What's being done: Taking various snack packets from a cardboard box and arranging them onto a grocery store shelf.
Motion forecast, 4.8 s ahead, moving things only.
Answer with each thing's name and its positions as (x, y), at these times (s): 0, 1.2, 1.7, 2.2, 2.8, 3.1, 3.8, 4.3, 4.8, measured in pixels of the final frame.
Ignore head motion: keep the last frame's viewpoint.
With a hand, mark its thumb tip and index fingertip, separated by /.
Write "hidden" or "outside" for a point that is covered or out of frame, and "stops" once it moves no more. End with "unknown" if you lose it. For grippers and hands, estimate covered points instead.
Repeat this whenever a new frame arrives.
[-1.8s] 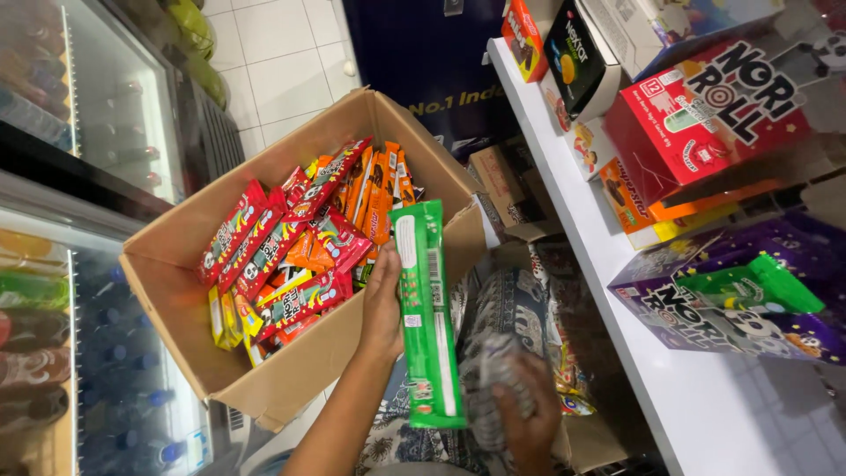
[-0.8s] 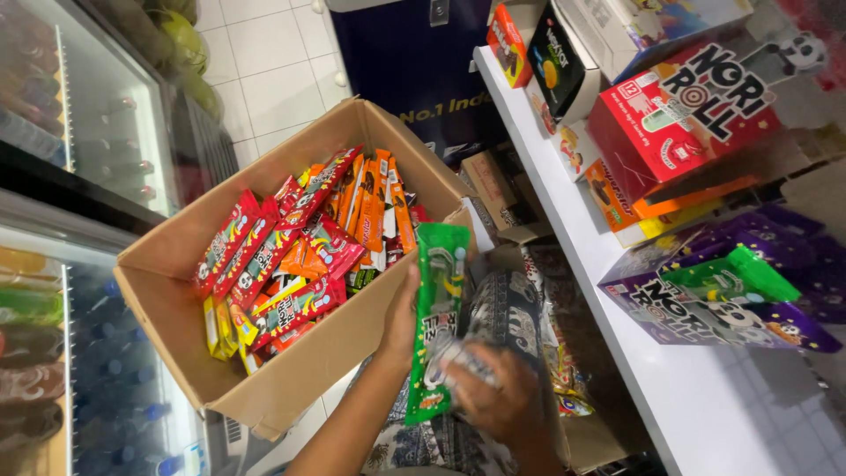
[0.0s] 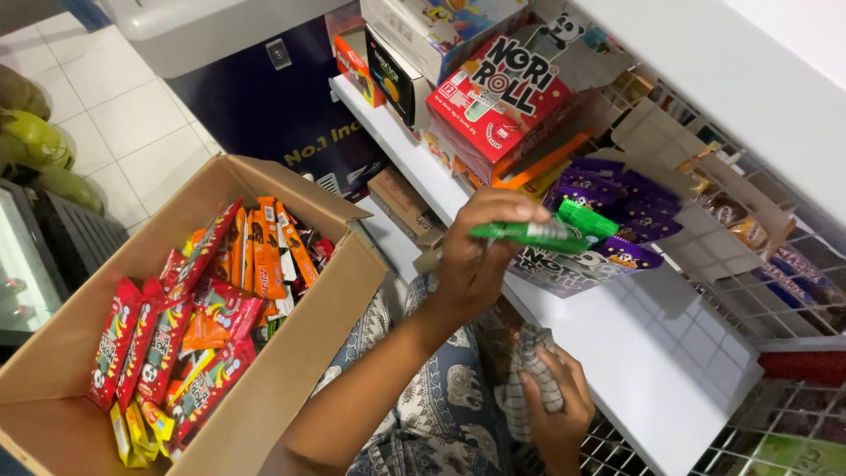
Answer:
green Nori Roll packet: (531, 235) (594, 219) (605, 230) (592, 233) (687, 265) (792, 309) (776, 316) stops
checkered cleaning cloth: (531, 381) (525, 376) (559, 358) (567, 312) (630, 349) (700, 391) (565, 163) (599, 300) (614, 347)
purple Nori Roll display box: (584, 245) (584, 245) (584, 245) (598, 242) (679, 283) (763, 331) (744, 344) stops
red Nori Roll display box: (502, 99) (502, 99) (502, 99) (502, 99) (502, 99) (502, 99) (507, 99) (557, 209) (601, 283)
left hand: (531, 244)/(529, 222) (577, 220)/(576, 182) (591, 252)/(609, 212) (531, 250)/(594, 229) (447, 316)/(435, 270) (405, 318)/(390, 278) (360, 342)/(350, 313) (358, 343)/(353, 316) (362, 349)/(363, 325)
right hand: (523, 373)/(538, 348) (515, 377)/(530, 353) (550, 348)/(580, 318) (550, 307)/(594, 280) (646, 318)/(677, 318) (729, 365)/(754, 376) (551, 101)/(593, 56) (592, 259)/(611, 248) (608, 331)/(624, 319)

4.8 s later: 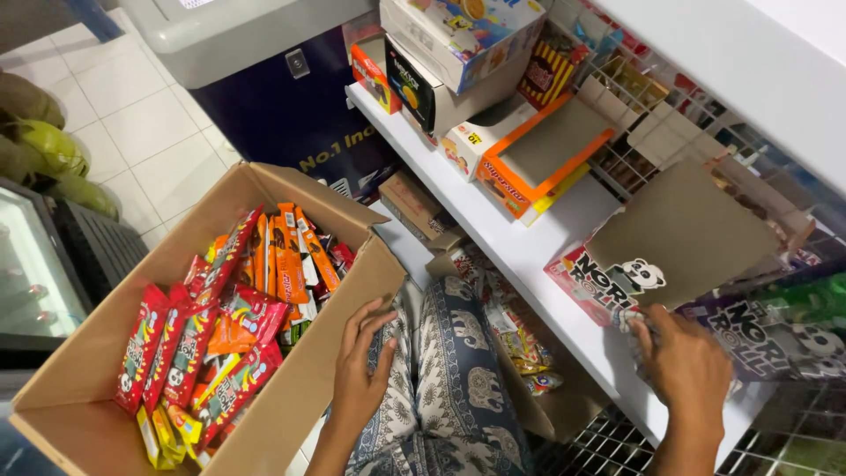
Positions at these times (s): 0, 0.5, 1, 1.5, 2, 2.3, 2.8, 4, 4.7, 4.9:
checkered cleaning cloth: (640, 338) (684, 342) (602, 350) (490, 362) (365, 375) (382, 353) (396, 416) (394, 297) (381, 355) (370, 430)
red Nori Roll display box: (634, 271) (589, 284) stops
red Nori Roll packet: (255, 315) (255, 315) (275, 324) (281, 390) (348, 367) (364, 385) (310, 350) (387, 384) (363, 366) (352, 359)
left hand: (392, 340)/(392, 317) (393, 342)/(392, 317) (278, 314)/(287, 287) (239, 391)/(220, 320) (313, 318)/(356, 293) (342, 323)/(385, 307) (274, 314)/(278, 288) (377, 340)/(398, 330) (349, 333)/(377, 313) (335, 328)/(362, 310)
right hand: (634, 323)/(649, 311) (680, 330)/(686, 295) unknown

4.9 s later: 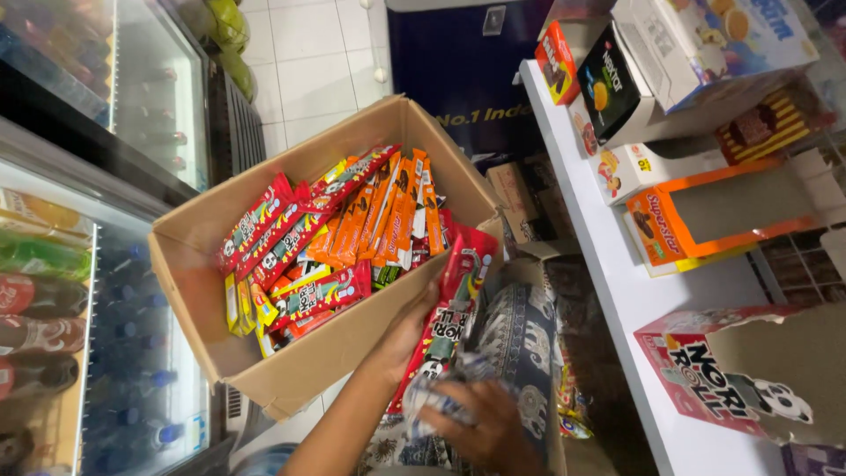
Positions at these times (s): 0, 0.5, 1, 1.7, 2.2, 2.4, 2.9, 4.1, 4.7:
checkered cleaning cloth: (439, 397) (442, 400) (497, 327) (550, 353) (483, 405) (476, 400) (451, 407) (476, 384) (541, 381)
red Nori Roll packet: (446, 324) (458, 333) (467, 345) (461, 371) (472, 335) (476, 337) (465, 319) (474, 319) (512, 272)
left hand: (434, 286)/(460, 280) (450, 292)/(478, 294) (462, 304)/(488, 298) (469, 359)/(491, 323) (462, 300)/(457, 255) (467, 307)/(477, 274) (451, 299)/(463, 267) (455, 303)/(470, 270) (499, 276)/(507, 259)
right hand: (448, 406)/(432, 399) (447, 404)/(441, 391) (489, 355)/(483, 331) (530, 366)/(536, 311) (473, 432)/(476, 415) (468, 424)/(466, 396) (445, 429)/(439, 403) (475, 394)/(485, 361) (529, 382)/(549, 357)

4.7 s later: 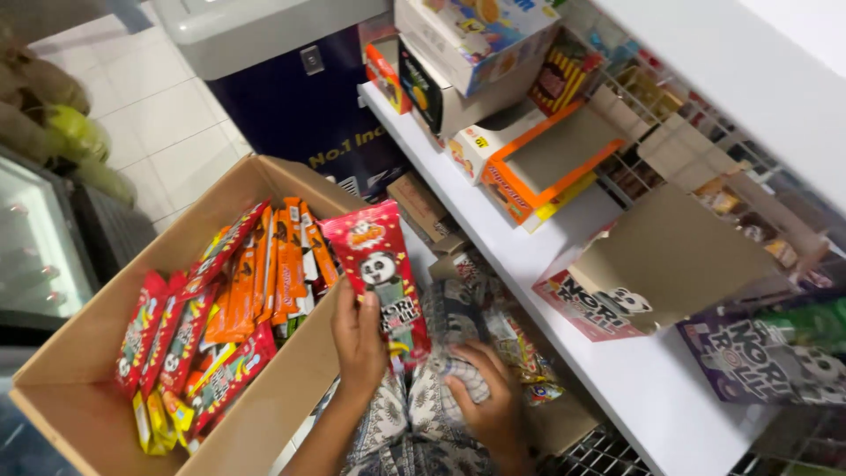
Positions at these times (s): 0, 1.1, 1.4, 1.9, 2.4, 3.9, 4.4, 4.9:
checkered cleaning cloth: (461, 374) (552, 395) (547, 389) (540, 408) (562, 397) (412, 383) (460, 348) (417, 273)
red Nori Roll display box: (621, 284) (632, 283) (628, 291) (625, 276) (641, 280) (580, 295) stops
red Nori Roll packet: (382, 287) (632, 268) (648, 288) (671, 316) (677, 288) hidden hidden (645, 284)
red Nori Roll packet: (225, 249) (225, 249) (225, 249) (225, 249) (225, 249) (225, 249) (250, 239) (384, 342)
left hand: (378, 294)/(384, 276) (586, 255)/(571, 203) (554, 291)/(546, 246) (669, 306)/(680, 303) (688, 282)/(706, 256) (375, 319)/(340, 284) (261, 246)/(238, 227) (363, 347)/(378, 328)
right hand: (453, 379)/(460, 349) (552, 381)/(569, 362) (547, 376)/(565, 355) (534, 385)/(554, 366) (559, 387)/(579, 367) (420, 350)/(419, 332) (473, 340)/(469, 323) (418, 299)/(406, 279)

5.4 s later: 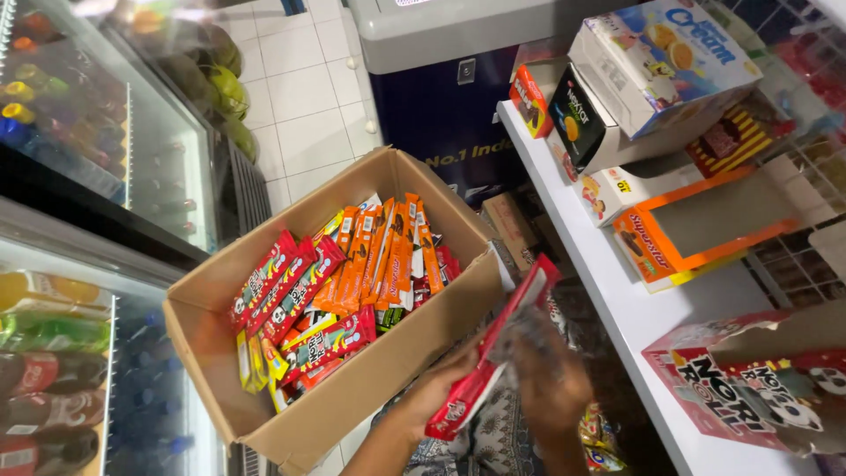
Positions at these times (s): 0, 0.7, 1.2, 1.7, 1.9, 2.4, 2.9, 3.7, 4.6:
checkered cleaning cloth: (526, 338) (588, 311) (498, 420) (535, 313) (468, 416) (503, 341) (533, 299) (483, 364) (489, 391)
red Nori Roll packet: (492, 349) (510, 376) (452, 335) (487, 360) (480, 347) (480, 345) (483, 373) (467, 348) (498, 345)
left hand: (466, 353)/(486, 334) (494, 376)/(509, 351) (449, 340)/(443, 302) (491, 389)/(486, 323) (459, 344)/(472, 311) (470, 355)/(484, 324) (474, 357)/(489, 326) (456, 341)/(473, 317) (478, 345)/(493, 317)
right hand: (511, 354)/(518, 334) (569, 327)/(581, 305) (493, 439)/(486, 424) (525, 338)/(527, 316) (472, 419)/(463, 403) (496, 368)/(493, 343) (516, 319)/(514, 296) (474, 377)/(471, 355) (495, 405)/(485, 384)

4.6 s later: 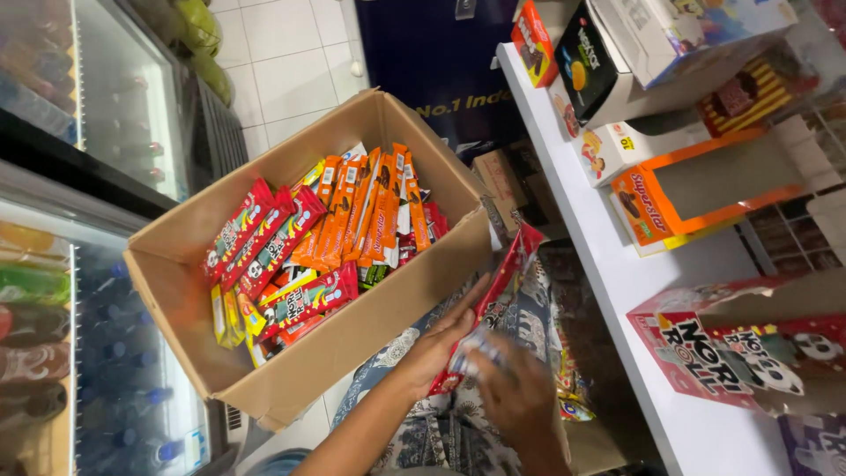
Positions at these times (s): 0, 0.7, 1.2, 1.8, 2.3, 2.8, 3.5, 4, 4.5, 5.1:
checkered cleaning cloth: (478, 354) (526, 365) (541, 379) (488, 304) (545, 290) (566, 291) (554, 346) (559, 353) (462, 371) (511, 366)
red Nori Roll packet: (489, 309) (390, 253) (444, 322) (458, 311) (470, 318) (483, 320) (477, 329) (486, 316) (465, 289) (497, 304)
left hand: (469, 309)/(485, 280) (394, 277)/(365, 238) (319, 290)/(410, 264) (419, 321)/(444, 285) (413, 322)/(457, 292) (406, 326)/(455, 288) (406, 323)/(447, 312) (477, 362)/(502, 327) (442, 309)/(460, 283) (503, 300)/(496, 256)
right hand: (484, 368)/(475, 348) (513, 356)/(517, 333) (528, 327)/(523, 310) (480, 317)/(485, 287) (529, 293)/(537, 269) (552, 286)/(561, 265) (564, 300)/(568, 288) (571, 303)/(568, 287) (463, 375)/(458, 360) (501, 379)/(511, 351)

